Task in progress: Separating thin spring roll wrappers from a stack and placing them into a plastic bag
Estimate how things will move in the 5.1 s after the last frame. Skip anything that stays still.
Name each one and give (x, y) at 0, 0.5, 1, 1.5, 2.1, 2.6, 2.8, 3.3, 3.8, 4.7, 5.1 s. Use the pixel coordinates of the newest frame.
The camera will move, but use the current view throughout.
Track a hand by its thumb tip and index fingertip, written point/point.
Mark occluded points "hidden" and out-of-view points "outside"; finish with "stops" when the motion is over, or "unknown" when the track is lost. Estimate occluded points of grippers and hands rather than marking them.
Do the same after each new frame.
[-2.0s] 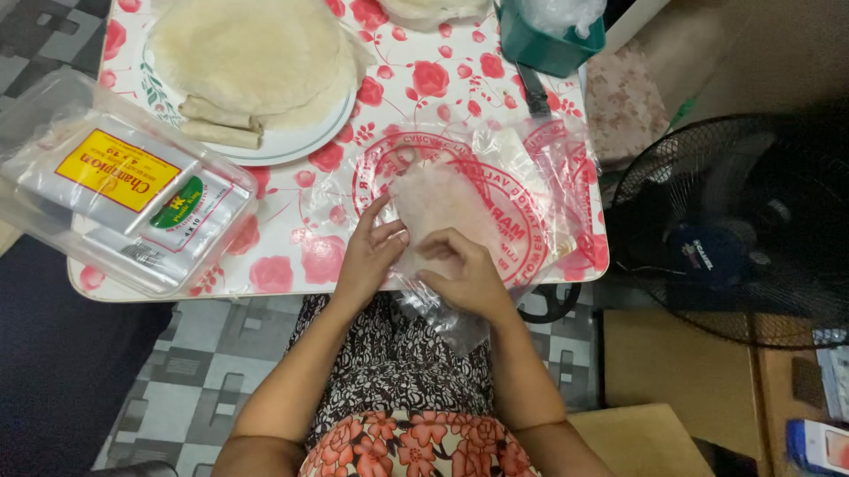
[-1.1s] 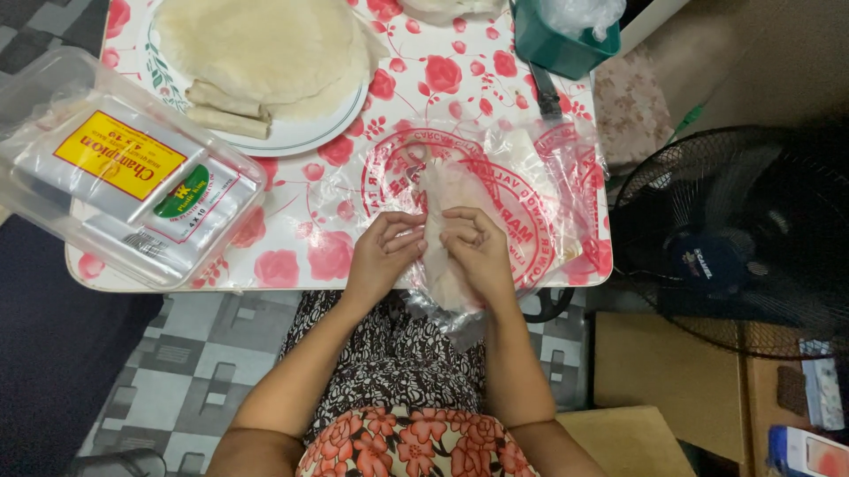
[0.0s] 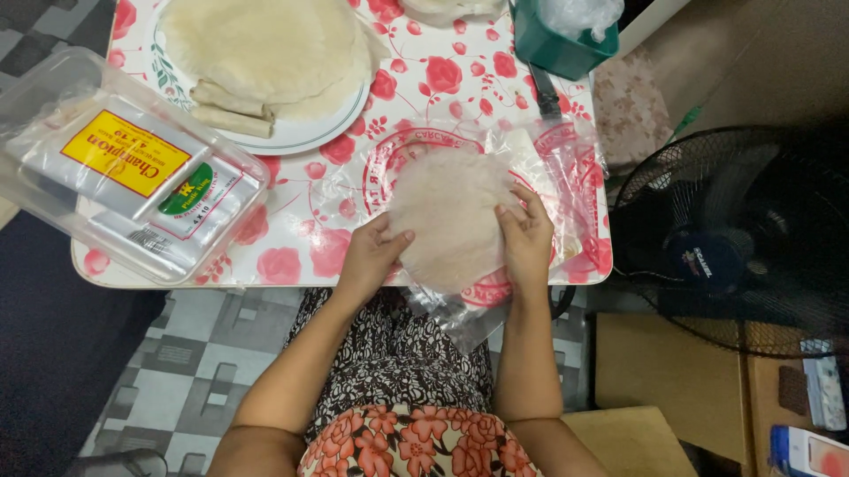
thin translucent spring roll wrapper: (451, 220) (462, 207) (462, 209) (459, 214) (461, 215) (465, 251) (450, 257) (456, 237) (458, 208) stops
thin translucent spring roll wrapper: (451, 220) (462, 207) (462, 209) (459, 214) (461, 215) (465, 251) (450, 257) (456, 237) (458, 208) stops
left hand: (412, 234)/(409, 222) (403, 241)/(408, 213) (419, 247)/(425, 227) (424, 247)/(426, 223) (430, 251)/(426, 226) (413, 234)/(392, 191) (402, 239)/(393, 196) (409, 238)/(410, 196) (443, 286)/(447, 273) (468, 278)/(469, 272) (463, 280)/(465, 272)
right hand: (502, 207)/(513, 185) (410, 255)/(424, 228) (416, 248)/(427, 237) (454, 230)/(445, 230) (435, 241)/(440, 239) (505, 239)/(517, 240) (508, 219)/(517, 215) (512, 214)/(507, 199) (479, 278)/(477, 263) (515, 276)/(517, 262) (512, 279)/(511, 268)

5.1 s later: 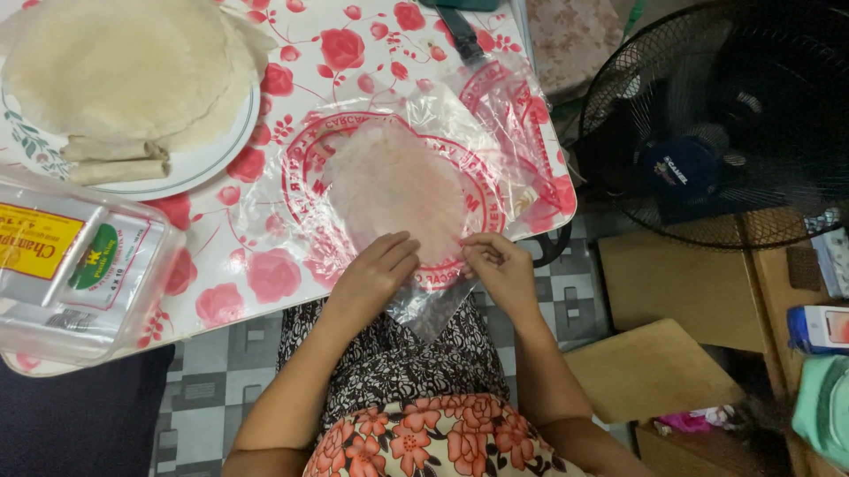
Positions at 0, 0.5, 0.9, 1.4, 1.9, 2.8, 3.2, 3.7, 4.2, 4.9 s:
thin translucent spring roll wrapper: (395, 189) (403, 205) (400, 208) (422, 235) (420, 239) (423, 244) (424, 237) (452, 226) (433, 254) (448, 222)
thin translucent spring roll wrapper: (395, 189) (403, 205) (401, 208) (406, 220) (403, 225) (392, 222) (399, 223) (389, 230) (386, 243) (371, 226)
left hand: (415, 269)/(415, 260) (431, 280)/(432, 274) (448, 267)/(437, 251) (393, 249)/(392, 243) (412, 247)/(421, 237) (402, 265)/(418, 234) (407, 242)/(410, 233) (358, 230)/(361, 213) (397, 229)/(399, 224) (333, 215)/(346, 219)
right hand: (467, 253)/(463, 242) (468, 245)/(461, 253) (447, 259)/(447, 258) (469, 259)/(475, 267) (472, 259)/(479, 267) (469, 249)/(469, 248) (455, 232)/(445, 237) (486, 215)/(485, 203) (445, 215)/(442, 208) (474, 199)/(470, 203)

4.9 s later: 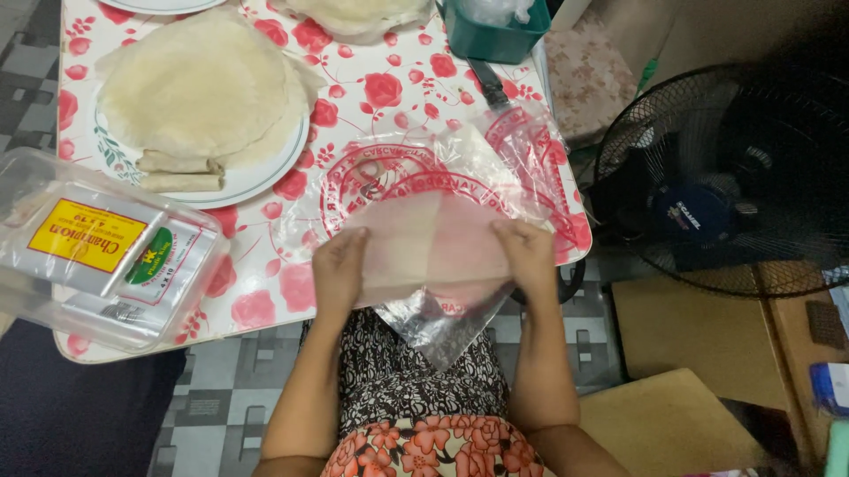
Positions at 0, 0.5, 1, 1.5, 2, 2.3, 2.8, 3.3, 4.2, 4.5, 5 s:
thin translucent spring roll wrapper: (467, 245) (475, 244) (489, 242) (484, 255) (519, 244) (544, 223) (464, 285) (403, 219) (342, 259) (343, 325) (375, 198)
thin translucent spring roll wrapper: (395, 245) (383, 248) (367, 244) (360, 245) (381, 249) (383, 243) (396, 235) stops
left hand: (363, 231)/(373, 236) (337, 220)/(351, 222) (314, 217)/(324, 235) (311, 207)/(318, 234) (317, 215)/(331, 229) (342, 220)/(356, 228) (422, 233)/(407, 141) (351, 184)/(337, 146) (321, 196)/(328, 160) (381, 215)/(399, 180) (328, 118)/(332, 98)
right hand: (493, 225)/(489, 229) (502, 216)/(503, 216) (531, 212)/(530, 210) (531, 242)/(531, 237) (583, 213)/(586, 215) (599, 192)/(603, 187) (463, 198)/(440, 191) (460, 195)/(458, 183) (389, 242)/(382, 199) (384, 266)/(398, 198) (430, 160)/(430, 154)

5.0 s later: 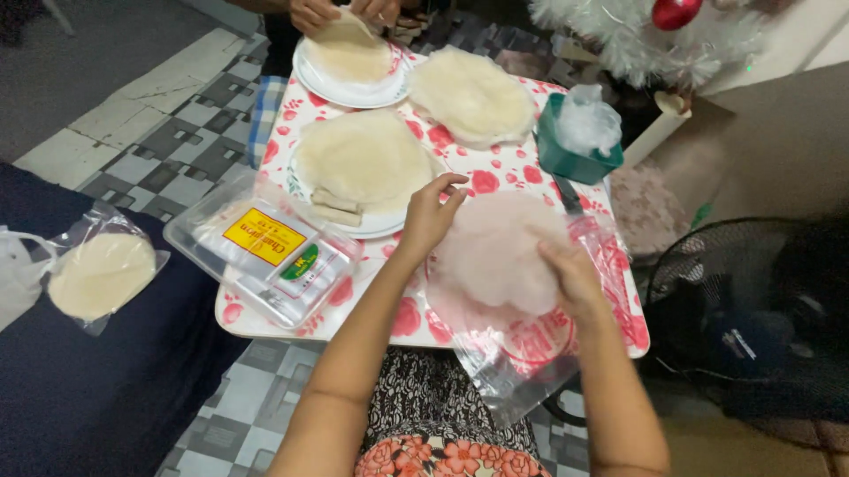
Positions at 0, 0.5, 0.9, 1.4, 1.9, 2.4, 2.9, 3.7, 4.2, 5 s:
thin translucent spring roll wrapper: (504, 252) (359, 123) (339, 134) (350, 151) (350, 151) (350, 151) (350, 151) hidden hidden hidden
thin translucent spring roll wrapper: (467, 294) (467, 294) (467, 294) (476, 288) (468, 269) (503, 235) (318, 77) (355, 149) stops
clear plastic bag with red print: (524, 331) (524, 331) (524, 331) (524, 331) (524, 331) (524, 331) (524, 331) (484, 288) (506, 304) (494, 277)
left hand: (462, 194)/(468, 182) (469, 234)/(467, 233) (465, 229)/(461, 237) (456, 229)/(456, 222) (460, 223)/(461, 218) (443, 194)/(447, 190) (448, 221)/(458, 214) (454, 218)/(462, 213) (473, 223)/(468, 214) (468, 238)/(472, 209)
right hand: (533, 239)/(530, 235) (382, 80)/(380, 81) (392, 114)/(397, 112) (491, 246)/(488, 232) (485, 248)/(490, 230) (514, 210)/(515, 203) (361, 45)/(355, 36) (470, 197)/(463, 179) (525, 251)/(533, 231) (461, 142)/(457, 122)

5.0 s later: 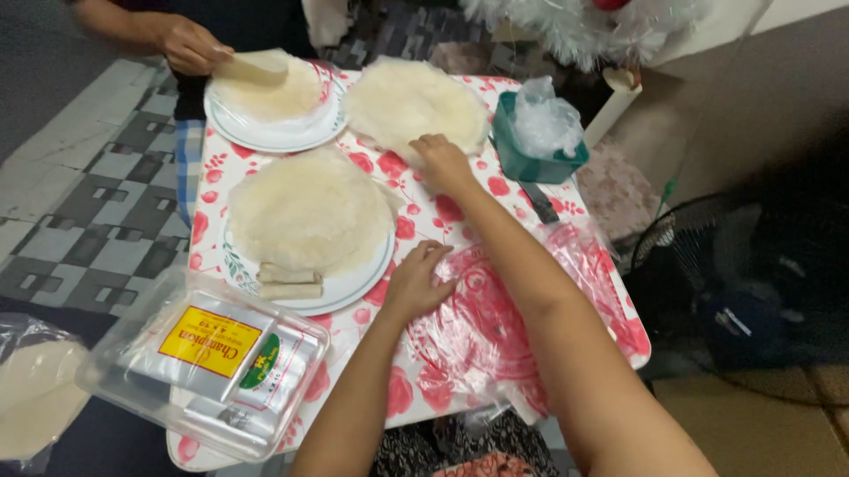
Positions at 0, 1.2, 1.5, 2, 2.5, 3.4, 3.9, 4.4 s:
round pale spring roll wrapper layers: (417, 103) (414, 125) (407, 129) (399, 119) (433, 70) (415, 129) stops
clear plastic bag with red print: (491, 318) (468, 318) stops
right hand: (422, 168)/(413, 148) (399, 155)/(399, 159) (403, 159)/(401, 137) (417, 108)/(414, 111) (437, 54)/(430, 40) (391, 146)/(384, 140) (385, 147)/(384, 144) (392, 157)/(392, 146)

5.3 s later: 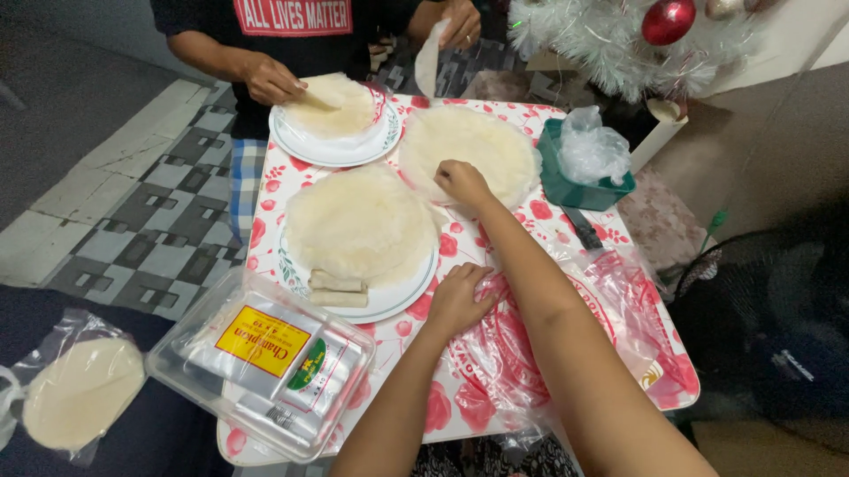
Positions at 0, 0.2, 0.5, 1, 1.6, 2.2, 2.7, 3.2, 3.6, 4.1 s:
round pale spring roll wrapper layers: (467, 151) (467, 151) (467, 151) (465, 155) (451, 159) (450, 154) (565, 226) (595, 368) (586, 346) (586, 346)
right hand: (438, 178)/(438, 177) (436, 168)/(434, 164) (435, 198)/(420, 175) (443, 173)/(434, 165) (440, 167)/(441, 166) (454, 159)/(465, 154) (568, 180)/(579, 165) (619, 282)/(623, 253) (554, 221)/(548, 207) (472, 173)/(463, 164)

